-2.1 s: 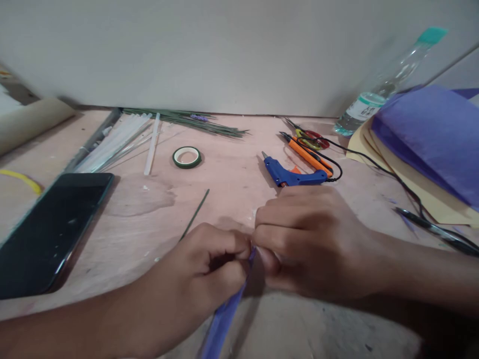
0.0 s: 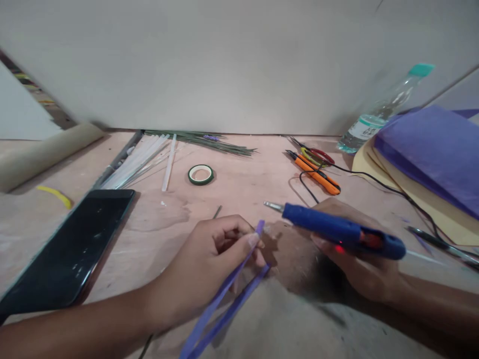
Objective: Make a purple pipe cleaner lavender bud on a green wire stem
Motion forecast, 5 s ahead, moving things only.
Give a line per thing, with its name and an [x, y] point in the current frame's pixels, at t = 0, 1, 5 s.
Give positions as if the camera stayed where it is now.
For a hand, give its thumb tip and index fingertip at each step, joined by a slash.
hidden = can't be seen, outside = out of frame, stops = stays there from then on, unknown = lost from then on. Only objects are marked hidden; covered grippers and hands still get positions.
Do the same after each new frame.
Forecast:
purple paper strip: [213, 307] [274, 302] [278, 303]
blue hot glue gun: [337, 229] [325, 221] hidden
left hand: [263, 239]/[259, 262] [259, 307]/[255, 332] [261, 303]/[271, 325]
right hand: [317, 241]/[313, 232] [314, 231]/[332, 234] unknown

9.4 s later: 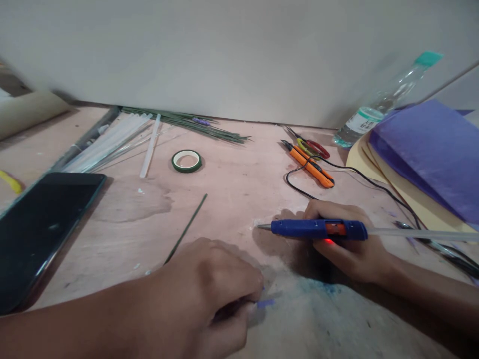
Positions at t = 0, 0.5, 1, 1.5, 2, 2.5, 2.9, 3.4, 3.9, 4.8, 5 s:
purple paper strip: hidden [265, 303] [265, 303] [265, 304] [265, 303] [264, 292] [209, 307] [211, 305] stops
blue hot glue gun: [316, 229] [315, 226] [318, 224] [319, 224] [319, 226] [348, 212] [371, 276] [345, 256] [345, 257] [344, 249] [344, 250]
right hand: [310, 237]/[315, 239] [309, 231]/[322, 240] [309, 230]/[325, 237] [308, 228]/[326, 238] [309, 233]/[328, 239] [327, 216]/[326, 212] [322, 256]/[319, 243] [304, 246]/[303, 242] [299, 247]/[299, 247] [306, 250]/[305, 248] [306, 247]/[307, 250]

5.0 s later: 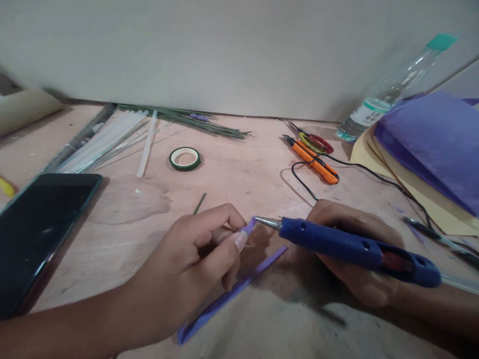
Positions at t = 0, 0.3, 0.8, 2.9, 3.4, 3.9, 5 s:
purple paper strip: [213, 309] [213, 309] [214, 309] [214, 309] [211, 312] [211, 317] [210, 321]
blue hot glue gun: [353, 249] [353, 248] [354, 250] hidden [401, 142] [328, 195] [321, 201]
left hand: [248, 233]/[240, 258] [249, 234]/[243, 257] [250, 232]/[242, 257] [242, 226]/[238, 251] [242, 235]/[237, 258] [242, 242]/[232, 265] [244, 247]/[232, 267]

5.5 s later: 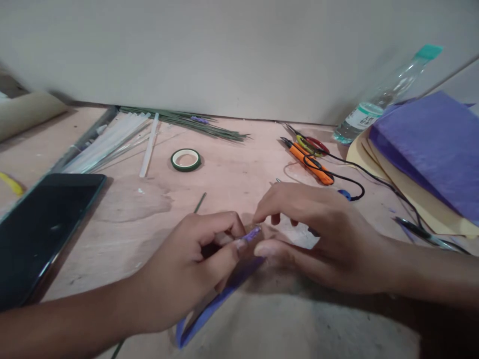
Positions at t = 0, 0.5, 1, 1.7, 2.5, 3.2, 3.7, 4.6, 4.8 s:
left hand: [248, 241]/[233, 268] [251, 242]/[234, 267] [249, 242]/[237, 267] [253, 241]/[237, 265] [249, 243]/[238, 267] [258, 252]/[238, 279] [250, 255]/[238, 281] [247, 261]/[236, 282] [254, 253]/[240, 279]
right hand: [258, 248]/[259, 238] [286, 168]/[285, 178] [278, 189]/[303, 211] [302, 166]/[330, 180] [324, 155]/[361, 169] [260, 249]/[273, 257] [284, 229]/[311, 246] [291, 230]/[307, 242] [282, 229]/[292, 243]

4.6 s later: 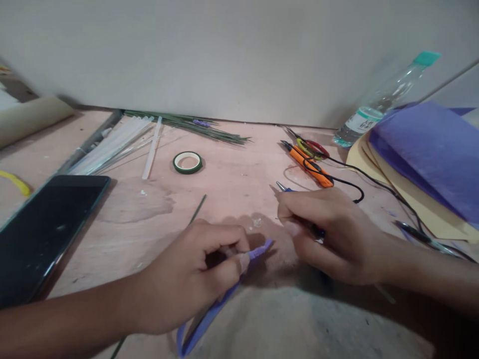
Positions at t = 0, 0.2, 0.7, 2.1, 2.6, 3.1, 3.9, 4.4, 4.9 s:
blue hot glue gun: [308, 214] [308, 214] [308, 214] [308, 214] [308, 214] [323, 203] [347, 257] [334, 265] [331, 260]
left hand: [246, 262]/[235, 283] [253, 255]/[238, 280] [255, 252]/[238, 280] [254, 256]/[231, 278] [251, 231]/[238, 260] [247, 233]/[237, 255] [246, 234]/[235, 253] [243, 236]/[247, 252] [244, 240]/[245, 254]
right hand: [289, 232]/[305, 244] [280, 231]/[289, 245] [264, 253]/[274, 256] [305, 172]/[335, 195] [328, 193]/[307, 181] [318, 225]/[317, 217] [311, 261]/[310, 247] [308, 273]/[300, 255] [307, 266]/[300, 255]

